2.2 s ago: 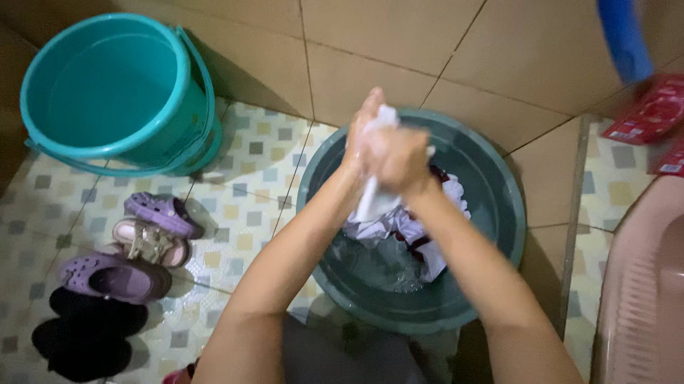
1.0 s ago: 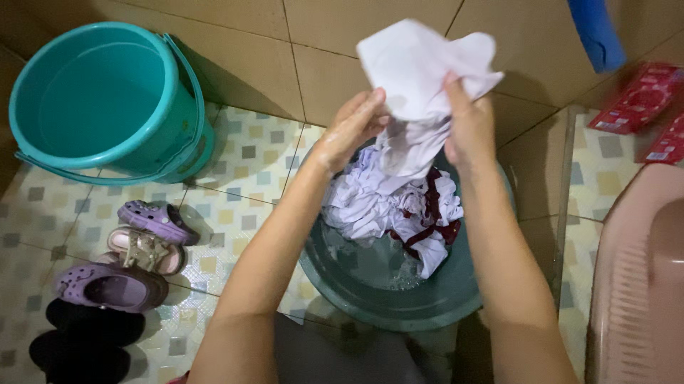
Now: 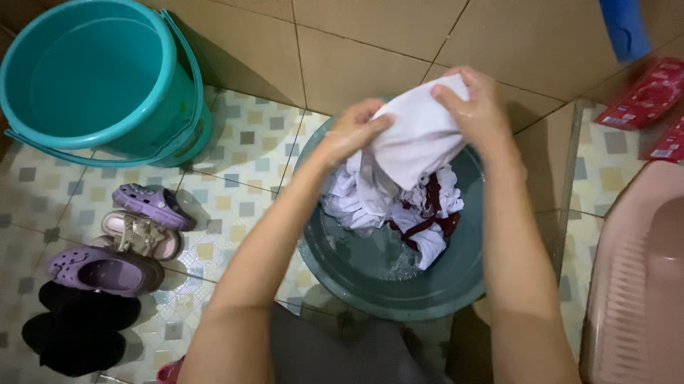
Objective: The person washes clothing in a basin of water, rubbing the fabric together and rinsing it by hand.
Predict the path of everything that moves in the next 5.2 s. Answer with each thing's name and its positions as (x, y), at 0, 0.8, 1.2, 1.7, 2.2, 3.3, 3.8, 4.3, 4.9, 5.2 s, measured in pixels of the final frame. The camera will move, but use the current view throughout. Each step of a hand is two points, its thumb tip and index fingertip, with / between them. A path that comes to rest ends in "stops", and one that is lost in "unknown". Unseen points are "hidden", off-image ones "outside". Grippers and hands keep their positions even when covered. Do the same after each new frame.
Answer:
white garment with small black logo: (406, 144) (398, 153) (393, 156) (368, 146) (396, 151) (376, 175) (393, 166) (366, 178) (379, 176) (401, 144)
left hand: (393, 117)/(392, 117) (379, 97)/(394, 87) (380, 103)/(392, 104) (354, 97)/(376, 98) (383, 70)/(391, 104) (360, 90)/(370, 109) (362, 102)/(379, 100) (353, 95)/(368, 98) (370, 97)/(383, 97) (384, 92)/(410, 100)
right hand: (433, 92)/(437, 85) (383, 93)/(387, 105) (380, 98)/(383, 111) (356, 135)/(366, 137) (405, 117)/(396, 99) (359, 133)/(367, 136) (377, 89)/(380, 101) (353, 133)/(354, 134) (370, 96)/(369, 91) (408, 74)/(404, 80)

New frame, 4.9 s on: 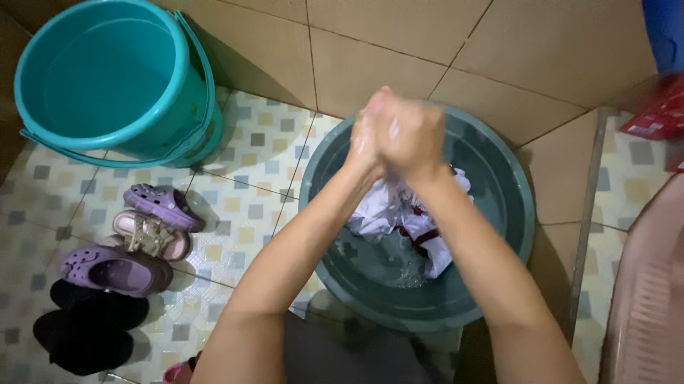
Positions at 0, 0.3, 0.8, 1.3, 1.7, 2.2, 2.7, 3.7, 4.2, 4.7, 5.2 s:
white garment with small black logo: (389, 179) (412, 147) (415, 135) (385, 146) (397, 163) (414, 148) (403, 181) (378, 201) (386, 204) (384, 165) (402, 170)
left hand: (380, 99)/(394, 99) (395, 94)/(421, 103) (401, 83)/(408, 91) (378, 67)/(383, 100) (388, 79)/(396, 108) (404, 90)/(427, 102) (390, 161)/(394, 160) (365, 257)/(363, 246) (371, 201)/(369, 194) (378, 109)/(385, 132) (387, 120)/(403, 123)
right hand: (382, 99)/(381, 94) (421, 76)/(417, 82) (447, 89)/(441, 95) (372, 133)/(388, 141) (391, 106)/(402, 127) (427, 72)/(420, 94) (417, 159)/(409, 160) (382, 256)/(383, 242) (411, 215)/(402, 214) (386, 146)/(388, 146) (400, 106)/(399, 121)

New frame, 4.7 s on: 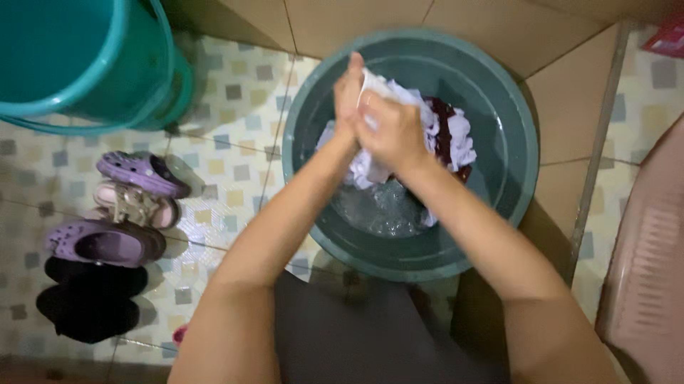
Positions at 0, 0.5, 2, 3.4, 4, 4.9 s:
white garment with small black logo: (372, 123) (391, 127) (409, 131) (383, 132) (373, 125) (380, 136)
left hand: (361, 56)/(373, 84) (371, 69)/(391, 71) (421, 103)/(423, 96) (368, 53)/(382, 68) (364, 58)/(381, 70) (362, 54)/(379, 69)
right hand: (370, 101)/(372, 100) (382, 50)/(383, 69) (430, 47)/(434, 78) (362, 89)/(380, 92) (371, 76)/(376, 84) (368, 81)/(374, 80)

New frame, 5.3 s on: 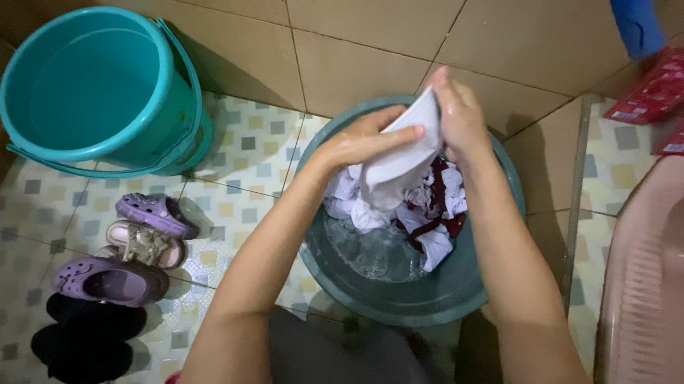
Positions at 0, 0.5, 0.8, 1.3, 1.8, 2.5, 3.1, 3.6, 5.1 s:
white garment with small black logo: (401, 158) (389, 153) (393, 149) (391, 166) (377, 159) (381, 153) (396, 157) (369, 138) (387, 151)
left hand: (412, 116)/(419, 113) (390, 113)/(402, 115) (384, 127)/(376, 118) (384, 105)/(396, 135) (371, 96)/(379, 127) (376, 94)/(387, 123) (394, 147)/(396, 133) (359, 92)/(370, 86) (358, 74)/(369, 68)
right hand: (447, 71)/(431, 96) (426, 133)/(409, 129) (426, 107)/(430, 102) (391, 109)/(396, 127) (362, 143)/(369, 149) (362, 150)/(369, 155) (438, 82)/(426, 107) (401, 165)/(388, 138) (393, 110)/(391, 116)

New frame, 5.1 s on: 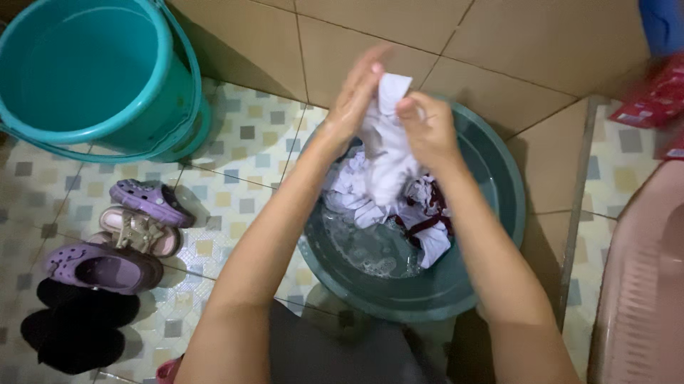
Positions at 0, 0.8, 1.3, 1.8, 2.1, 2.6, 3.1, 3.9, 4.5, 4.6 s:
white garment with small black logo: (389, 144) (391, 158) (381, 142) (392, 153) (388, 147) (406, 133) (398, 114) (401, 125) (431, 116) (427, 119)
left hand: (362, 63)/(374, 57) (381, 92)/(390, 101) (389, 91)/(396, 98) (373, 92)/(388, 109) (368, 46)/(399, 89) (348, 76)/(358, 87) (379, 100)/(396, 99) (376, 93)/(392, 103) (426, 156)/(413, 122) (426, 151)/(418, 128)
right hand: (398, 102)/(394, 108) (372, 122)/(378, 121) (371, 119)/(376, 134) (400, 93)/(404, 120) (393, 148)/(384, 135) (437, 106)/(430, 90) (380, 130)/(388, 130) (376, 128)/(380, 124) (479, 56)/(464, 55) (461, 65)/(457, 57)

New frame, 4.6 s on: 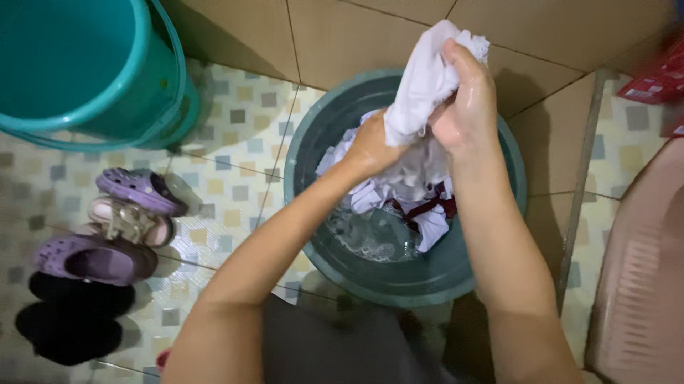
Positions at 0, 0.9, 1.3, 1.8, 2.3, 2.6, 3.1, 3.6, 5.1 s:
white garment with small black logo: (422, 101) (400, 120) (396, 104) (379, 123) (385, 122) (377, 124) (377, 132) (371, 127) (366, 126)
left hand: (421, 136)/(413, 110) (382, 126)/(383, 138) (376, 115)/(392, 108) (386, 119)/(400, 117) (373, 85)/(397, 86) (366, 88)/(381, 86) (367, 95)/(395, 103) (380, 99)/(385, 108) (366, 85)/(389, 99)
right hand: (460, 41)/(455, 32) (429, 104)/(439, 71) (374, 120)/(379, 120) (384, 107)/(387, 119) (402, 89)/(400, 86) (382, 140)/(384, 107) (381, 149)/(384, 130) (352, 154)/(363, 144) (366, 156)/(365, 128)

